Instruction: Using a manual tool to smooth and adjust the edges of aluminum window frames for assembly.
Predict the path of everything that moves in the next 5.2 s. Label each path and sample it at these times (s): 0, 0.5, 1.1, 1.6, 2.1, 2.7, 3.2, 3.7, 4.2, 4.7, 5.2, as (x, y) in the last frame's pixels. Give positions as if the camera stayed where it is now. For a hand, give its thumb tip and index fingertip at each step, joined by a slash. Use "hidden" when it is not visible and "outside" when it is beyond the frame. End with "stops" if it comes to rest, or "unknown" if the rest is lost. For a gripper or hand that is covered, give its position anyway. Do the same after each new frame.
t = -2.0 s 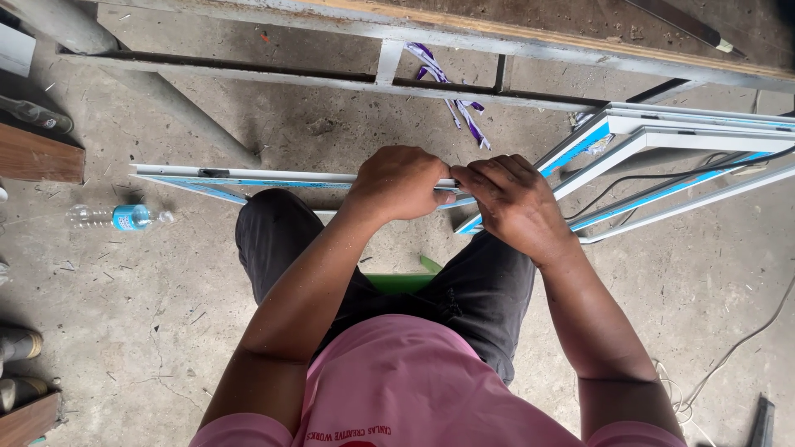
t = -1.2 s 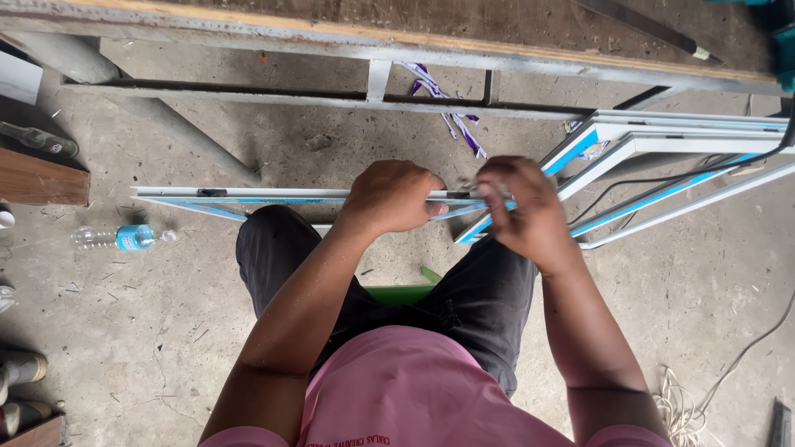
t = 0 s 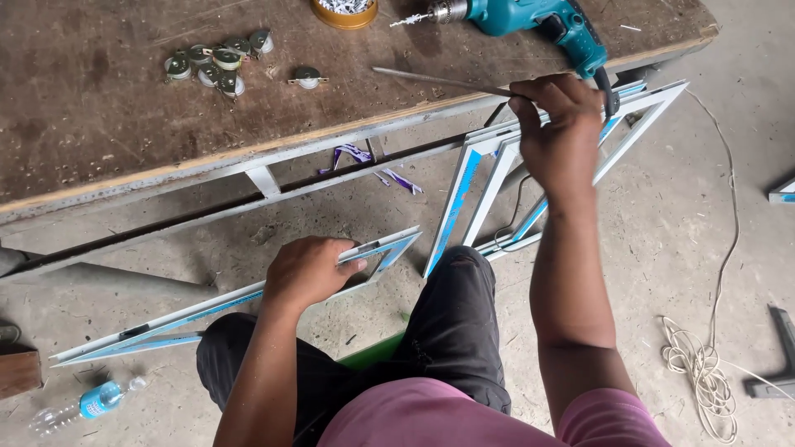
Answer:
aluminum window frame with blue film: (238, 296) (239, 300) (251, 298) (245, 299) (241, 304) (254, 300) (251, 302) (249, 302) (247, 307) (250, 309) (255, 314)
flat metal hand file: (466, 86) (457, 42) (419, 196) (407, 215) (383, 216) (489, 198) (414, 229) (384, 227) (377, 245) (382, 241) (486, 216)
left hand: (364, 264)/(348, 261) (364, 268)/(353, 260) (367, 269)/(349, 275) (362, 268)/(358, 268) (368, 265)/(363, 265) (368, 266)/(359, 266) (363, 274)/(360, 271) (363, 271)/(359, 272) (365, 271)/(361, 267) (366, 272)/(363, 263) (373, 279)/(359, 285)
right hand: (512, 101)/(513, 89) outside/(463, 6) (438, 180)/(420, 190) (434, 194)/(404, 209) (393, 198)/(379, 217) (520, 190)/(472, 200) (429, 214)/(415, 239) (414, 221)/(388, 247) (407, 225)/(375, 250) (426, 216)/(388, 243) (563, 215)/(547, 227)

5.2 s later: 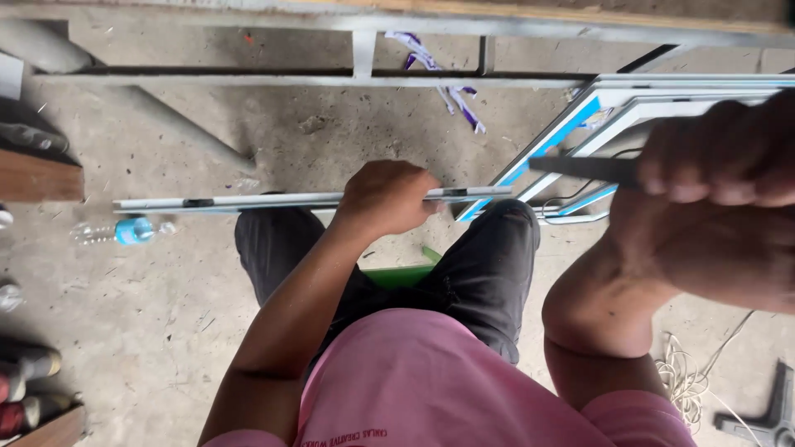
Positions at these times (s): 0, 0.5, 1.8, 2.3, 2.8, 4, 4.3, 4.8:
aluminum window frame with blue film: (311, 199) (312, 196) (315, 194) (313, 191) (305, 198) (303, 192) (297, 192) (296, 188)
flat metal hand file: (646, 173) (570, 158) (528, 168) (521, 163) (501, 160) (497, 147) (575, 163) (498, 149)
left hand: (440, 203)/(421, 204) (436, 202)/(429, 200) (436, 198)/(429, 196) (438, 196)/(429, 193) (439, 201)/(426, 195) (442, 201)/(434, 199) (439, 192)/(429, 193) (444, 188)/(437, 191)
right hand: outside/(746, 209) (626, 161)/(565, 148) (577, 159)/(516, 159) (566, 163)/(509, 163) (532, 158)/(488, 166) (532, 163)/(480, 145) (657, 181)/(569, 139) (537, 150)/(472, 144)

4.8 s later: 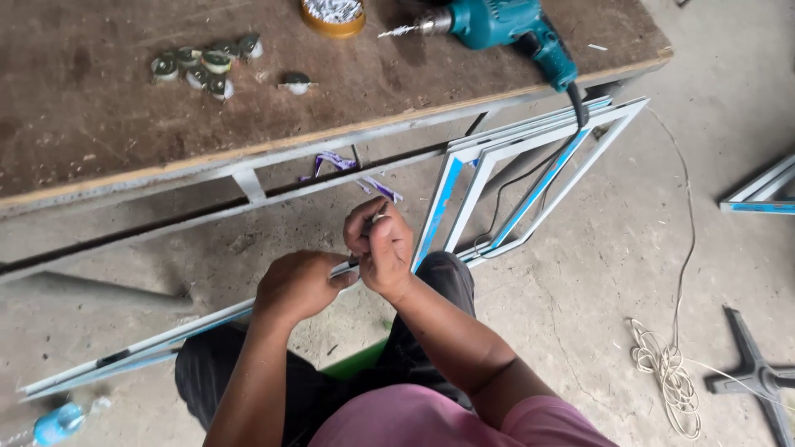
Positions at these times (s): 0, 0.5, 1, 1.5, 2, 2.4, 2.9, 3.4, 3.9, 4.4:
aluminum window frame with blue film: (214, 320) (207, 323) (210, 323) (211, 319) (211, 322) (222, 319) (230, 320) (226, 321) (236, 320) (236, 319)
flat metal hand file: (368, 233) (375, 227) (372, 228) (372, 229) (376, 230) (378, 226) (391, 236) (381, 232) (459, 212) (397, 230)
right hand: (393, 226)/(349, 235) (398, 220)/(369, 207) (397, 225)/(364, 214) (394, 222)/(362, 217) (398, 223)/(366, 224) (403, 216)/(370, 220) (415, 223)/(381, 224) (400, 218)/(372, 233) (501, 200)/(449, 200) (427, 220)/(395, 224)

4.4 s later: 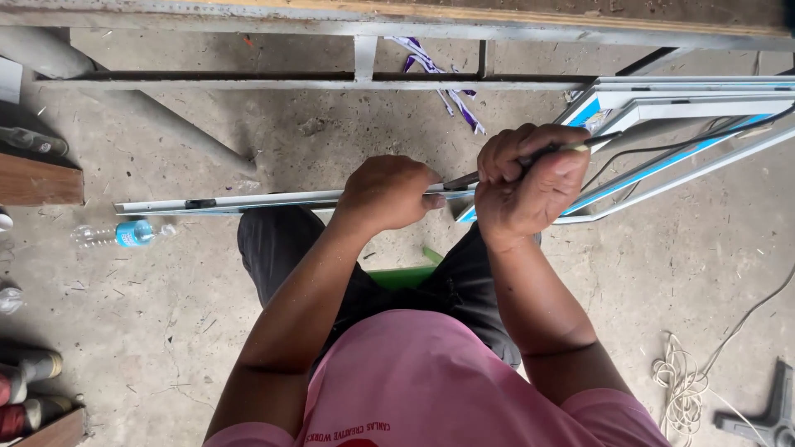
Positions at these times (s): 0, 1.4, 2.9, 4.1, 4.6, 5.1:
flat metal hand file: (528, 160) (500, 168) (507, 149) (501, 155) (499, 148) (500, 146)
right hand: (574, 159)/(526, 152) (530, 162)/(503, 161) (545, 145)/(510, 143) (536, 150)/(500, 151) (532, 145)/(505, 143) (537, 141)/(506, 139)

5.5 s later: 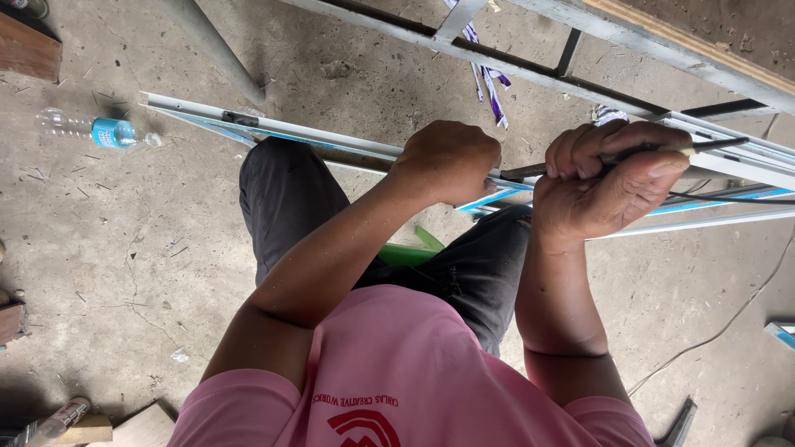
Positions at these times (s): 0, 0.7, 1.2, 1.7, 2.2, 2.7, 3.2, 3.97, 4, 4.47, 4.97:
aluminum window frame with blue film: (350, 143) (350, 151) (352, 157) (352, 154) (343, 161) (339, 213) (338, 220) (341, 216) (340, 218) (333, 224) (334, 217)
flat metal hand file: (614, 158) (575, 186) (624, 210) (605, 203) (790, 270) (667, 301) (621, 289) (635, 314) (627, 313) (593, 299) (588, 272)
left hand: (488, 184)/(476, 170) (488, 196)/(479, 180) (489, 204)/(478, 188) (485, 203)/(473, 189) (484, 207)/(472, 197) (470, 246)/(458, 236) (474, 253)/(459, 242) (478, 249)/(461, 243) (478, 249)/(461, 243) (466, 244)/(458, 255) (474, 238)/(462, 247)
right hand: (671, 164)/(615, 151) (617, 190)/(576, 177) (684, 227)/(630, 198) (657, 232)/(603, 206) outside/(781, 268) (758, 352)/(677, 317) (709, 341)/(601, 308) (729, 399)/(623, 338) (714, 394)/(609, 337) (661, 362)/(584, 329) (604, 339)/(640, 337)

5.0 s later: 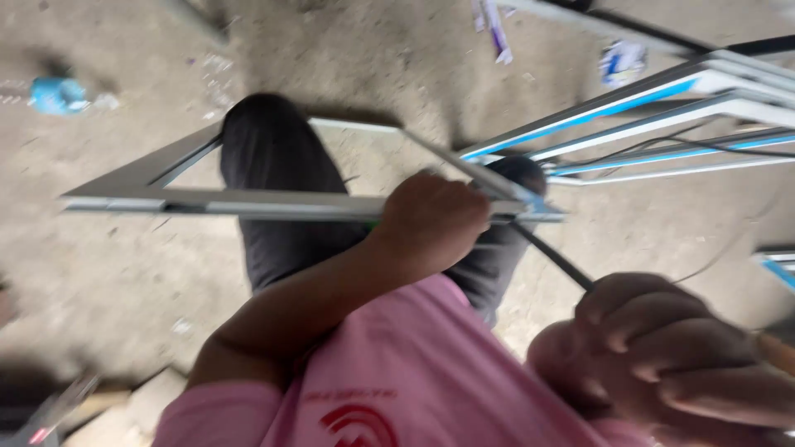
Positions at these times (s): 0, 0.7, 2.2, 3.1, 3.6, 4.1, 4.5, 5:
aluminum window frame with blue film: (314, 207) (300, 226) (307, 217) (319, 205) (310, 223) (314, 221) (316, 212) (335, 206)
flat metal hand file: (615, 304) (591, 310) (616, 329) (637, 309) (625, 303) (658, 315) (656, 308) (634, 312)
left hand: (474, 225)/(460, 235) (459, 227)/(456, 244) (456, 225)/(453, 242) (472, 224)/(467, 238) (466, 233)/(456, 240) (470, 232)/(460, 230) (475, 236)/(459, 222) (484, 229)/(474, 207)
right hand: (630, 388)/(678, 397) (679, 385)/(577, 320) (725, 443)/(615, 360) (602, 378)/(655, 410) (686, 429)/(602, 345) (786, 408)/(674, 359) (738, 384)/(615, 323) (714, 359)/(602, 310)

